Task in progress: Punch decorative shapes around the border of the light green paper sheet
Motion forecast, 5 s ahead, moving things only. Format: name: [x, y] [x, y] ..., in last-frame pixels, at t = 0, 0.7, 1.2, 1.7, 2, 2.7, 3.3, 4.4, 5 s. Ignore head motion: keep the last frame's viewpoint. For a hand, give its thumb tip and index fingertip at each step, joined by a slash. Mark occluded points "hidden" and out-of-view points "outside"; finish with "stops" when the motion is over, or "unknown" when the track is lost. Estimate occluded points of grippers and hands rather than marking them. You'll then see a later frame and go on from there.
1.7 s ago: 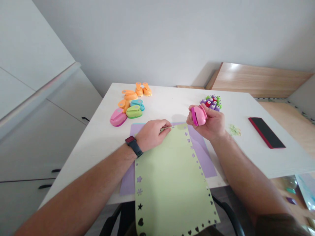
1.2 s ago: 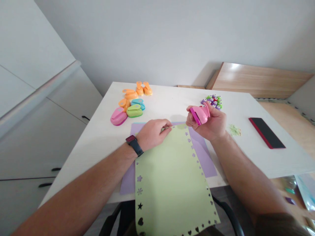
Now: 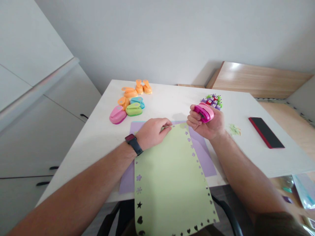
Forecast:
small pink craft punch: [204, 113] [206, 112] [205, 113] [204, 112] [202, 112] [203, 113] [206, 113] [185, 114] [182, 118]
right hand: [201, 104]/[196, 109] [202, 104]/[197, 108] [201, 104]/[196, 109] [201, 102]/[195, 108] [202, 101]/[193, 109] [200, 105]/[195, 107] [201, 103]/[195, 110] [188, 112]/[184, 107] [185, 115]/[180, 111]

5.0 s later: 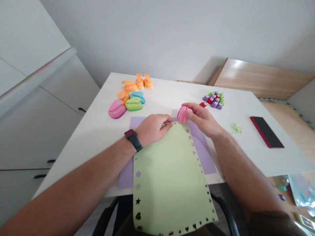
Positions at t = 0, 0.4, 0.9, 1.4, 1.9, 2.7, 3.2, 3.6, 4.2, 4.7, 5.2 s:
small pink craft punch: [184, 115] [187, 111] [183, 117] [181, 122] [182, 123] [184, 122] [184, 120] [189, 112] [195, 107] [198, 104] [200, 104]
right hand: [188, 112]/[182, 107] [193, 106]/[186, 103] [186, 114]/[180, 111] [181, 122]/[178, 120] [180, 120]/[179, 123] [180, 116]/[183, 123] [182, 116]/[180, 119] [191, 106]/[188, 112] [202, 98]/[196, 109] [206, 95]/[199, 108] [207, 95]/[199, 106]

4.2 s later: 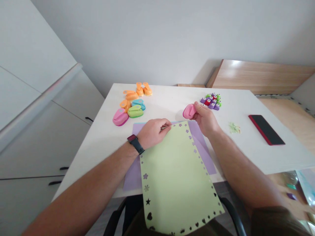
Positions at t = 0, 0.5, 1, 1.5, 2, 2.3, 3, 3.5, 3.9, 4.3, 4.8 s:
light green paper sheet: [176, 173] [176, 172] [176, 171] [177, 179] [177, 179] [177, 179] [176, 180] [174, 179] [178, 174] [187, 150] [191, 139]
small pink craft punch: [190, 111] [193, 107] [196, 107] [196, 107] [193, 110] [200, 114] [210, 118] [224, 114] [212, 115] [218, 115] [218, 115]
left hand: [170, 128]/[172, 128] [169, 126]/[170, 127] [168, 125]/[169, 126] [171, 131]/[170, 132] [172, 132]/[171, 133] [171, 132]/[171, 133] [172, 132]/[170, 133] [172, 130]/[170, 131] [171, 127]/[169, 129] [165, 115]/[163, 117] [161, 111]/[159, 113]
right hand: [196, 102]/[192, 112] [200, 99]/[194, 111] [202, 99]/[195, 110] [201, 99]/[195, 110] [197, 101]/[192, 113] [207, 104]/[200, 111] [219, 108]/[213, 117] [231, 104]/[222, 114] [214, 104]/[213, 114] [215, 121]/[206, 130] [238, 135]/[223, 129]

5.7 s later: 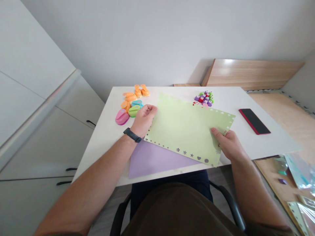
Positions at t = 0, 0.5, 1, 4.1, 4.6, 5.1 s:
light green paper sheet: [187, 130] [187, 130] [187, 133] [167, 107] [158, 101] [156, 102]
green craft punch: [134, 111] [134, 111] [134, 111] hidden [191, 105] [189, 107]
right hand: [212, 129]/[208, 127] [213, 129]/[210, 127] [213, 129]/[209, 127] [195, 101]/[192, 101] [198, 101]/[195, 99] [195, 104]/[191, 99]

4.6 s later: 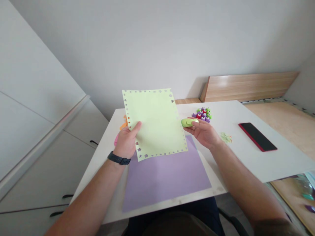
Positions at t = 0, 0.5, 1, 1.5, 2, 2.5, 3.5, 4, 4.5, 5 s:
green craft punch: [190, 123] [188, 125] [189, 124] [188, 125] [189, 129] [190, 130] [189, 124] stops
right hand: [193, 122]/[190, 119] [190, 125]/[187, 120] [192, 122]/[189, 119] [191, 124]/[187, 122] [188, 130]/[185, 123] [192, 125]/[184, 125] [191, 121]/[188, 122] stops

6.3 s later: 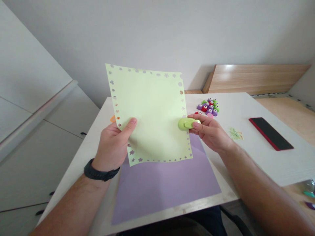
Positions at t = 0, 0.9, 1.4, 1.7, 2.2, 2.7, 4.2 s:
light green paper sheet: [153, 116] [154, 117] [152, 117] [152, 117] [152, 117] [152, 116] [140, 110]
green craft punch: [188, 124] [187, 125] [187, 125] [186, 125] [188, 126] [196, 119] hidden
left hand: [138, 121]/[138, 113] [138, 121]/[139, 113] [139, 121]/[139, 113] [139, 121]/[139, 113] [138, 121]/[138, 113] [137, 120]/[136, 113] [127, 116]/[123, 106]
right hand: [194, 124]/[189, 119] [193, 126]/[190, 119] [192, 126]/[189, 120] [191, 123]/[188, 120] [193, 124]/[188, 120] [204, 114]/[198, 116] unknown

